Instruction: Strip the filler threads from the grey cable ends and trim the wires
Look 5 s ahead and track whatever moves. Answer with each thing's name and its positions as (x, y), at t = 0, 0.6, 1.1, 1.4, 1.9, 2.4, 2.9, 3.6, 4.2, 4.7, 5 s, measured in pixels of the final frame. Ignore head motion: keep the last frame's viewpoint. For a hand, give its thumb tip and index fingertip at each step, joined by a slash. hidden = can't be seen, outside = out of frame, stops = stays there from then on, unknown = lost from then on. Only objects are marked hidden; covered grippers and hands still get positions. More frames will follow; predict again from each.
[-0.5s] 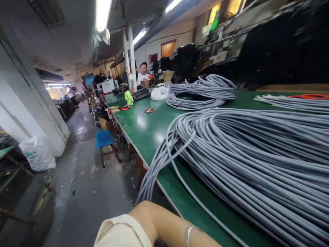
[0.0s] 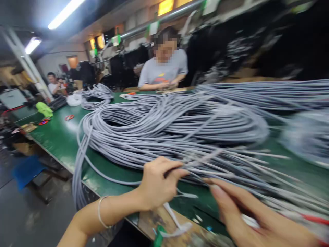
grey cable with stripped end: (180, 167) (198, 176) (198, 176) (200, 176) (184, 167) (193, 174) (203, 184) (198, 172) (199, 182) (203, 183) (196, 178)
thin dark metal pick: hidden (206, 184) (205, 183) (212, 184) (211, 183) (210, 182) (212, 191) (236, 197) (246, 201) (264, 184) (260, 205)
left hand: (185, 167)/(189, 166) (195, 175)/(200, 185) (196, 175)/(201, 183) (202, 181)/(205, 182) (184, 173)/(190, 176) (191, 173)/(197, 182) (214, 187)/(205, 191) (218, 182)/(201, 179) (224, 195)/(204, 184) (227, 194)/(204, 189) (218, 188)/(198, 181)

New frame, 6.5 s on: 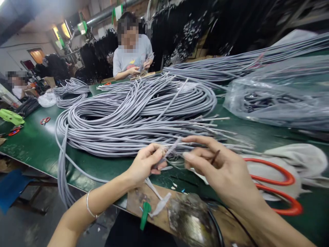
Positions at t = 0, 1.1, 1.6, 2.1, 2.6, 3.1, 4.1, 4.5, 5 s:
grey cable with stripped end: (163, 158) (170, 162) (169, 158) (168, 161) (168, 163) (167, 158) (171, 161) (169, 158) (171, 162)
thin dark metal pick: (215, 157) (234, 167) (257, 198) hidden hidden hidden hidden hidden hidden
left hand: (172, 150)/(163, 155) (175, 170)/(179, 161) (171, 161)/(166, 153) (162, 159)/(174, 165) (160, 159)/(174, 165) (169, 159)/(169, 157) (174, 163)/(174, 161) (171, 161)/(175, 155) (173, 159)/(173, 171)
right hand: (177, 151)/(178, 145) (195, 145)/(196, 156) (194, 160)/(190, 163) (218, 157)/(206, 155) (190, 162)/(186, 169) (205, 157)/(203, 164) (182, 155)/(177, 164) (184, 152)/(183, 165) (185, 152)/(188, 165)

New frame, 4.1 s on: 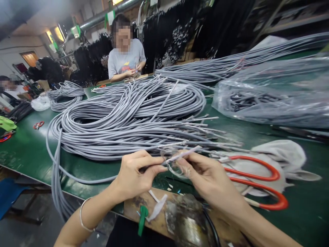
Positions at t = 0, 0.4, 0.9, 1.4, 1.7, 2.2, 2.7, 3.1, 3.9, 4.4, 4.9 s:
grey cable with stripped end: (164, 163) (163, 161) (165, 164) (160, 167) (156, 159) (150, 162) (144, 144) (157, 155) (163, 162) stops
thin dark metal pick: hidden hidden hidden hidden hidden hidden hidden (167, 160) (171, 163) (179, 161) (189, 160)
left hand: (168, 166)/(168, 163) (165, 163)/(169, 157) (167, 161)/(167, 173) (159, 158)/(163, 161) (157, 154)/(158, 161) (139, 137)/(141, 150) (153, 145)/(148, 152) (159, 155)/(158, 167) (166, 160)/(168, 173) (171, 163)/(164, 172) (168, 162)/(170, 166)
right hand: (175, 158)/(171, 166) (176, 155)/(177, 167) (178, 154)/(181, 167) (178, 156)/(186, 151) (159, 161)/(160, 161) (165, 166)/(166, 170) (187, 172)/(185, 180) (166, 161)/(169, 180) (182, 164)/(178, 174) (175, 161)/(179, 183) (188, 161)/(189, 184)

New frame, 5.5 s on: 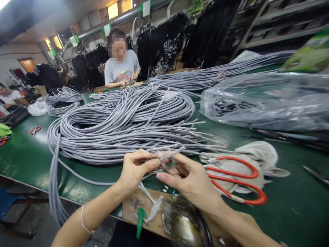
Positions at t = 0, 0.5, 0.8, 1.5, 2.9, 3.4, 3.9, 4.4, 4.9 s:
grey cable with stripped end: (160, 159) (155, 164) (157, 161) (156, 160) (152, 155) (161, 159) (151, 162) (136, 152) (149, 158)
thin dark metal pick: (176, 166) (179, 161) (181, 161) (187, 161) (181, 154) (188, 166) (159, 164) (168, 162) (179, 171)
left hand: (166, 162)/(162, 163) (159, 153)/(154, 156) (146, 148)/(140, 151) (134, 140)/(131, 143) (158, 155)/(157, 152) (169, 162)/(162, 156) (152, 148)/(149, 158) (128, 136)/(124, 147) (153, 162)/(141, 144)
right hand: (150, 172)/(155, 161) (158, 156)/(163, 160) (162, 156)/(164, 161) (168, 157)/(168, 164) (165, 149)/(168, 157) (164, 160)/(165, 153) (156, 165)/(160, 178) (156, 160)/(169, 176) (165, 164)/(160, 154)

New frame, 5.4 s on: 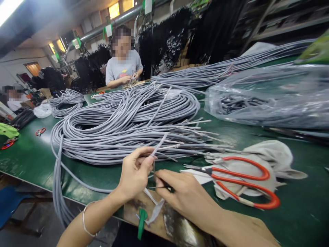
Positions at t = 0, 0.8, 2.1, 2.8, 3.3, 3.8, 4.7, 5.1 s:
grey cable with stripped end: (152, 156) (162, 172) (170, 159) (166, 168) (164, 168) (164, 173) (156, 160) (157, 160)
thin dark metal pick: (164, 184) hidden hidden (219, 162) (195, 163) (186, 165) (168, 161) (164, 164)
left hand: (158, 158)/(159, 151) (158, 164)/(158, 172) (174, 166)/(182, 155) (172, 165)/(175, 169) (165, 167)/(169, 172) (168, 170)/(168, 183) (154, 159)/(159, 164) (155, 159)/(160, 165)
right hand: (162, 178)/(160, 188) (174, 164)/(171, 176) (174, 154)/(174, 154) (185, 156)/(181, 170) (170, 156)/(181, 176) (163, 159)/(178, 178) (168, 165)/(168, 184) (163, 166)/(164, 186)

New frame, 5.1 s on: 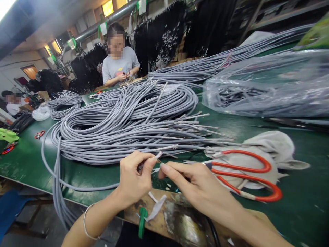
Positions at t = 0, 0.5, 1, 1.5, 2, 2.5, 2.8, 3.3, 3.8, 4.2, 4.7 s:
grey cable with stripped end: (155, 158) (153, 158) (154, 158) (155, 157) (160, 155) (159, 155) (155, 158) (165, 172) (154, 156) (164, 174) (163, 176)
thin dark metal pick: (161, 162) (164, 159) (162, 161) (161, 161) hidden hidden hidden (184, 153) (195, 149) (204, 146) hidden
left hand: (153, 157)/(158, 163) (151, 157)/(158, 164) (152, 158)/(159, 162) (152, 157)/(160, 161) (161, 157)/(167, 160) (159, 157)/(165, 161) (153, 154)/(160, 165) (163, 169)/(168, 175) (154, 157)/(159, 161) (165, 172)/(169, 181) (160, 174)/(162, 179)
right hand: (160, 164)/(163, 185) (162, 162)/(166, 183) (160, 162)/(166, 184) (160, 162)/(167, 185) (165, 156)/(172, 177) (189, 141)/(186, 156) (169, 154)/(161, 152) (159, 163)/(172, 169) (166, 161)/(162, 169) (170, 151)/(175, 159) (168, 157)/(169, 167)

